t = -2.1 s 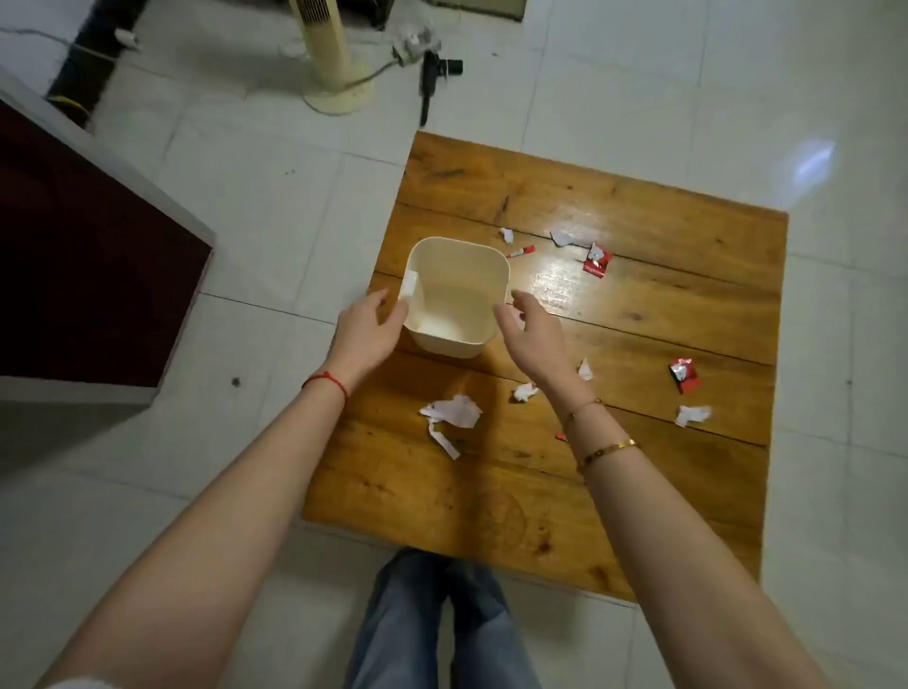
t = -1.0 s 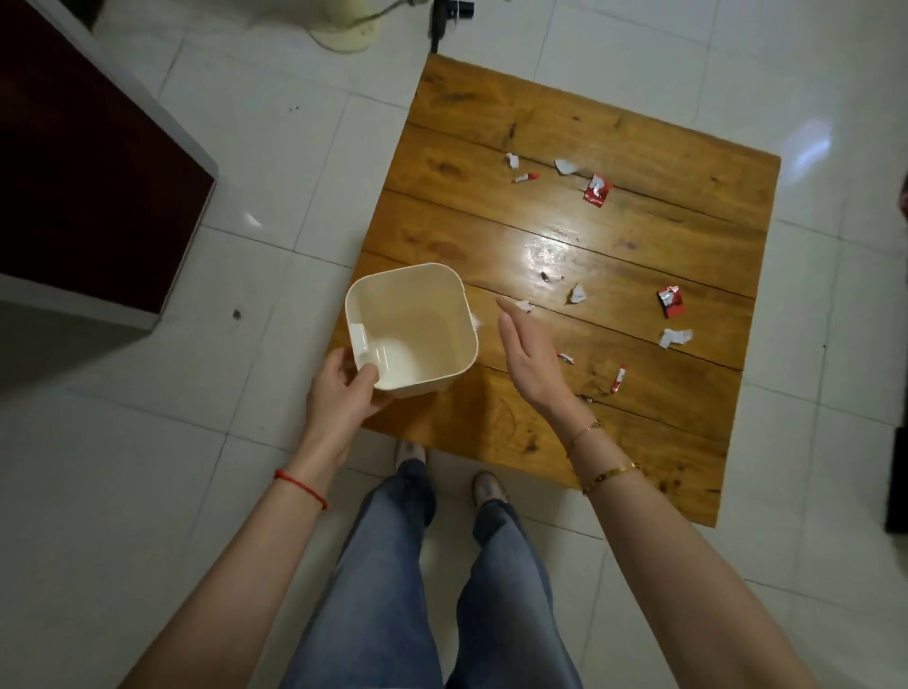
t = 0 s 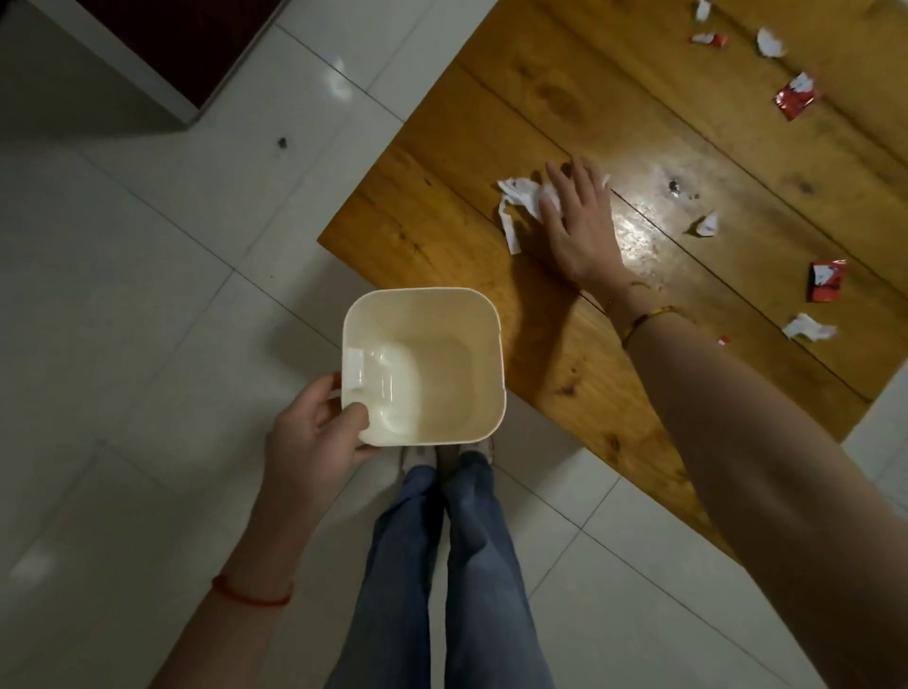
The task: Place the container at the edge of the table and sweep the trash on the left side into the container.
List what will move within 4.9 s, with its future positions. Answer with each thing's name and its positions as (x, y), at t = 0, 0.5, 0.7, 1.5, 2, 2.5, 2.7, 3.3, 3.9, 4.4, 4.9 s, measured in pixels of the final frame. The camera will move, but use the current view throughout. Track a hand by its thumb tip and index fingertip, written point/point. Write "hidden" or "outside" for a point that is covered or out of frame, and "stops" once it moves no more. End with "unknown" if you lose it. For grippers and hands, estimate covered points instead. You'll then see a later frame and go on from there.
cream plastic container: (423, 367) (415, 376) (410, 397) (442, 397) (448, 390) (460, 407) (481, 428) (582, 488) (590, 492) (576, 482) (573, 475)
large torn white paper: (525, 197) (474, 261) (473, 271) (469, 280) hidden hidden hidden hidden hidden hidden hidden
small white paper scrap: (604, 180) (533, 223) (533, 239) hidden hidden hidden hidden hidden hidden hidden hidden
thin red and white wrapper strip: (650, 296) (650, 296) (650, 296) (650, 296) (650, 296) (650, 296) (650, 296) (650, 296) (650, 296) (650, 296) (608, 321)
left hand: (356, 419)/(366, 381) (343, 420)/(357, 383) (339, 433)/(350, 394) (395, 410)/(396, 387) (407, 395)/(406, 372) (426, 425)/(417, 403) (438, 456)/(433, 430) (547, 515)/(534, 482) (555, 514)/(543, 481) (541, 498)/(525, 468) (535, 494)/(525, 465)
right hand: (545, 196)/(552, 166) (486, 263)/(486, 235) (486, 275)/(486, 243) (490, 284)/(479, 254) (451, 370)/(434, 355) (485, 395)/(470, 360) (542, 392)/(543, 346) (700, 384)/(715, 340) (631, 470)/(619, 415) (641, 429)/(639, 377) (620, 385)/(615, 336)

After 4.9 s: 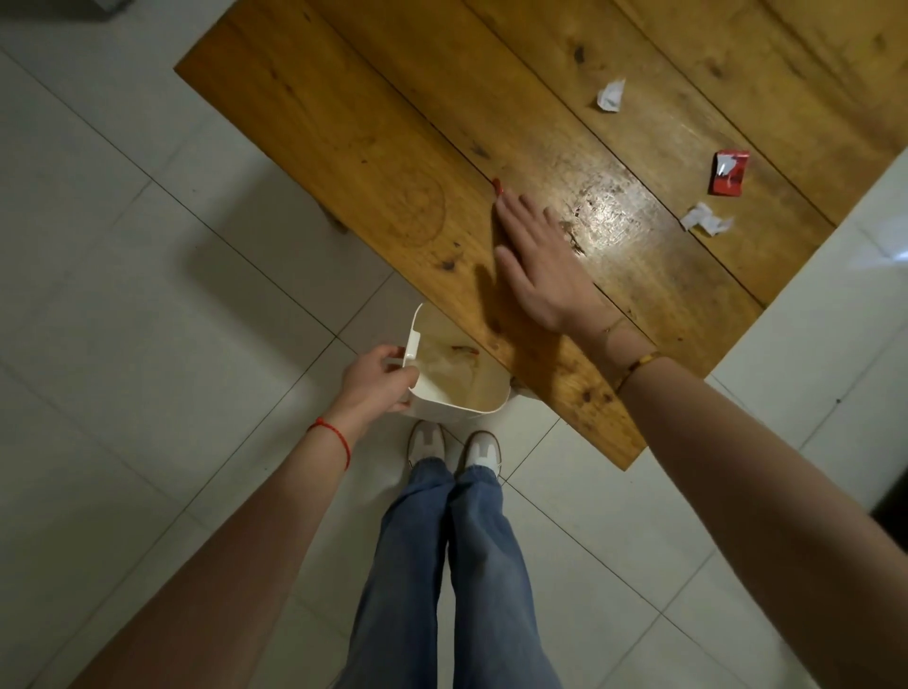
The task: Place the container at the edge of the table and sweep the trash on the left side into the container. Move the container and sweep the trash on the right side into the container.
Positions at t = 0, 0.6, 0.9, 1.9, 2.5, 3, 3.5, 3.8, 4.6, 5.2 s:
cream plastic container: (455, 364) (448, 389) (489, 441) (801, 518) (862, 374) (859, 335) (847, 324) (788, 337) (775, 343) (778, 326)
red square wrapper: (728, 172) (728, 172) (728, 172) (728, 172) (728, 172) (728, 172) (725, 181) hidden hidden (752, 327)
thin red and white wrapper strip: (498, 188) (441, 377) (467, 432) (758, 500) (814, 367) (813, 339) (811, 331) (761, 345) hidden hidden
left hand: (409, 377)/(408, 353) (418, 414)/(409, 389) (447, 473)/(434, 442) (763, 568)/(730, 521) (821, 412)/(798, 383) (841, 384)/(804, 365) (833, 370)/(815, 360) (787, 380)/(757, 372) (779, 367)/(740, 363) (768, 365)/(744, 360)
right hand: (497, 247)/(502, 201) (478, 417)/(463, 367) (548, 419)/(531, 374) outside/(870, 432) (888, 252)/(851, 213) (859, 187)/(814, 151) (799, 194)/(752, 165) (755, 206)/(708, 190) (827, 328)/(777, 333) (712, 165)/(671, 134)

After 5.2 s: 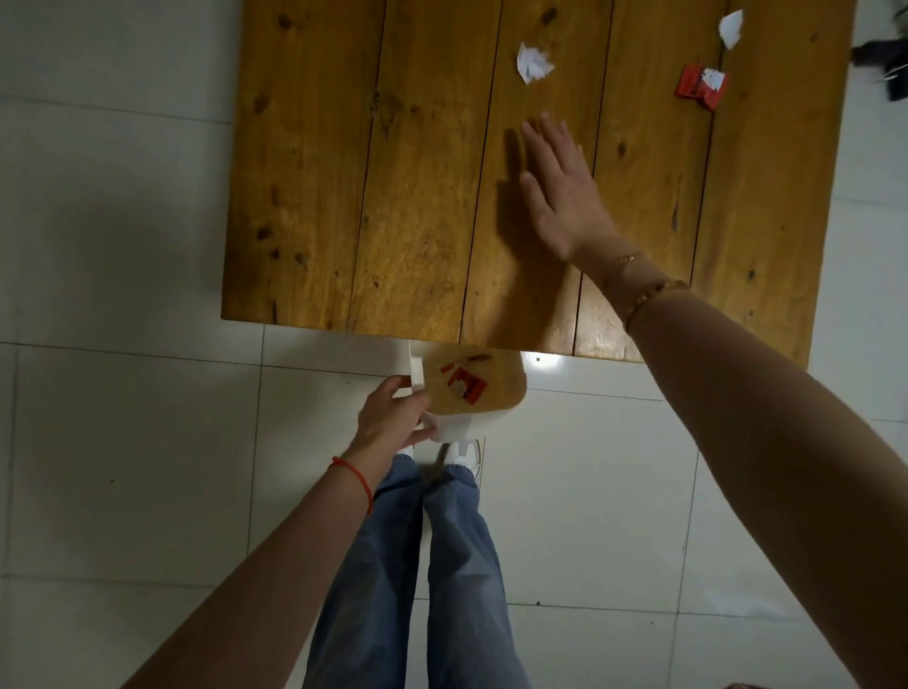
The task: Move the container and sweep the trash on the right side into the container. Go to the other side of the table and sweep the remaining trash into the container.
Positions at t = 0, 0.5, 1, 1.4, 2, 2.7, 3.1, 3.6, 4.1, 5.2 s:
cream plastic container: (468, 386) (467, 382) (466, 383) (467, 384) (463, 392) (502, 432) (614, 471) (875, 550) outside outside
crumpled white paper scrap: (533, 64) (528, 57) (500, 114) (498, 114) hidden hidden hidden hidden hidden hidden
red square wrapper: (467, 385) (467, 384) (466, 384) (465, 384) (464, 390) (497, 441) (581, 467) (777, 529) outside outside
left hand: (424, 399)/(420, 383) (424, 398)/(420, 378) (424, 396)/(424, 380) (424, 397)/(419, 376) (424, 404)/(421, 388) (451, 465)/(452, 437) (528, 503)/(530, 456) (808, 592)/(750, 487) outside outside
right hand: (523, 173)/(530, 126) (508, 119)/(527, 73) (497, 173)/(505, 126) (494, 142)/(502, 100) (470, 351)/(457, 305) (547, 418)/(535, 365) (735, 462)/(723, 392) outside outside outside

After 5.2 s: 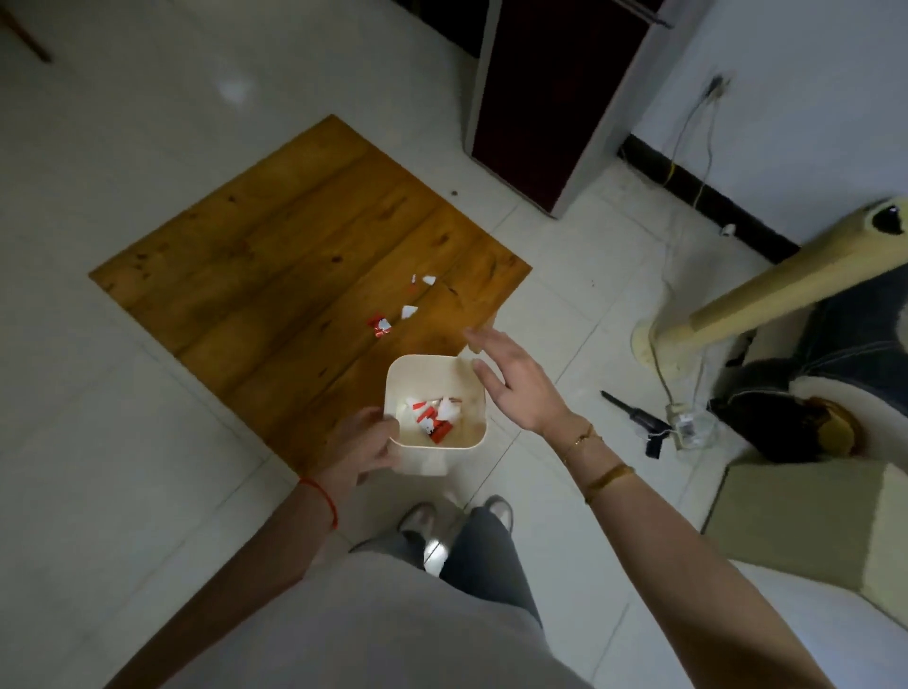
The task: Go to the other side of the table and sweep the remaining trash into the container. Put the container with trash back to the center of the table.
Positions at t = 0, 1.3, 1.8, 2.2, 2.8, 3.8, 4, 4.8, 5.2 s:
cream plastic container: (436, 408) (462, 390) (457, 399) (455, 396) (460, 399) (472, 370) stops
red square wrapper: (437, 428) (469, 398) (462, 405) (463, 398) (470, 400) (474, 370) (476, 370) (491, 378) (491, 375)
red square wrapper: (380, 327) (380, 327) (375, 325) (407, 363) (444, 406) (450, 377) (450, 377) (463, 387) (458, 381)
short red and white wrapper strip: (414, 280) (414, 280) (414, 280) (414, 280) (414, 280) (408, 301) (425, 329) hidden hidden
left hand: (397, 428)/(388, 416) (455, 418)/(447, 414) (451, 425)/(443, 422) (450, 419)/(441, 417) (456, 417)/(446, 418) (467, 390)/(456, 388) (466, 389)/(456, 388) (483, 399)/(472, 398) (482, 403)/(470, 400)
right hand: (474, 357)/(466, 332) (405, 306)/(382, 301) (396, 325)/(376, 318) (428, 360)/(407, 358) (465, 379)/(444, 377) (418, 300)/(402, 290) (440, 329)/(420, 322) (483, 346)/(465, 334) (491, 347)/(481, 343)

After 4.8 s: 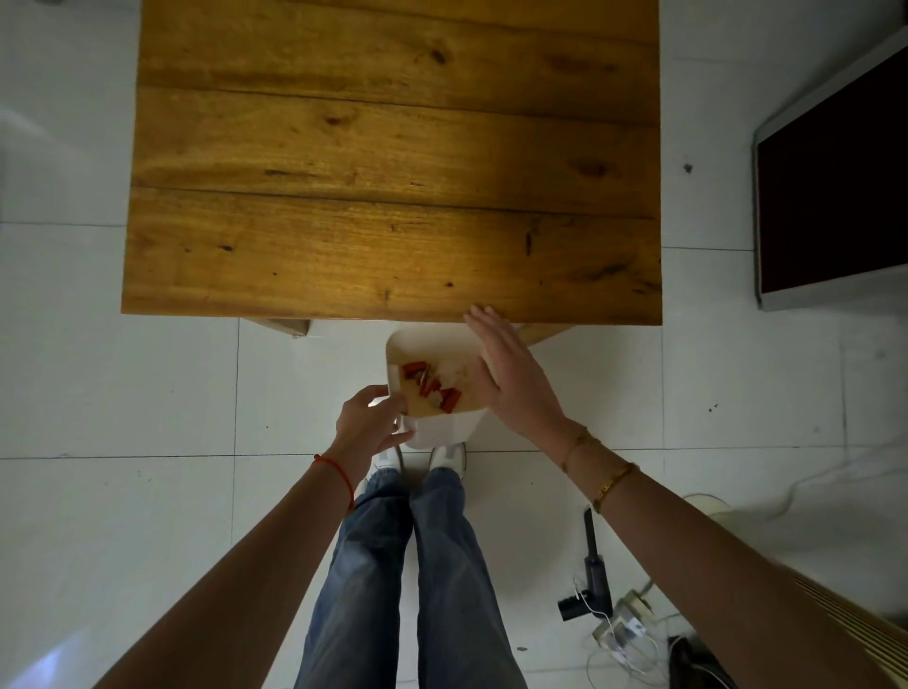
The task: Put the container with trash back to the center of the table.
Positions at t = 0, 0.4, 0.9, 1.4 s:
cream plastic container: (437, 381) (423, 376) (362, 244) (208, 29)
red square wrapper: (447, 398) (433, 398) (371, 281) (211, 63)
red square wrapper: (414, 369) (395, 361) (321, 213) outside
left hand: (407, 409)/(402, 394) (377, 418)/(377, 395) (292, 295)/(302, 274) (129, 61)/(146, 54)
right hand: (474, 353)/(471, 314) (472, 367)/(473, 346) (436, 252)/(448, 216) (272, 28)/(305, 12)

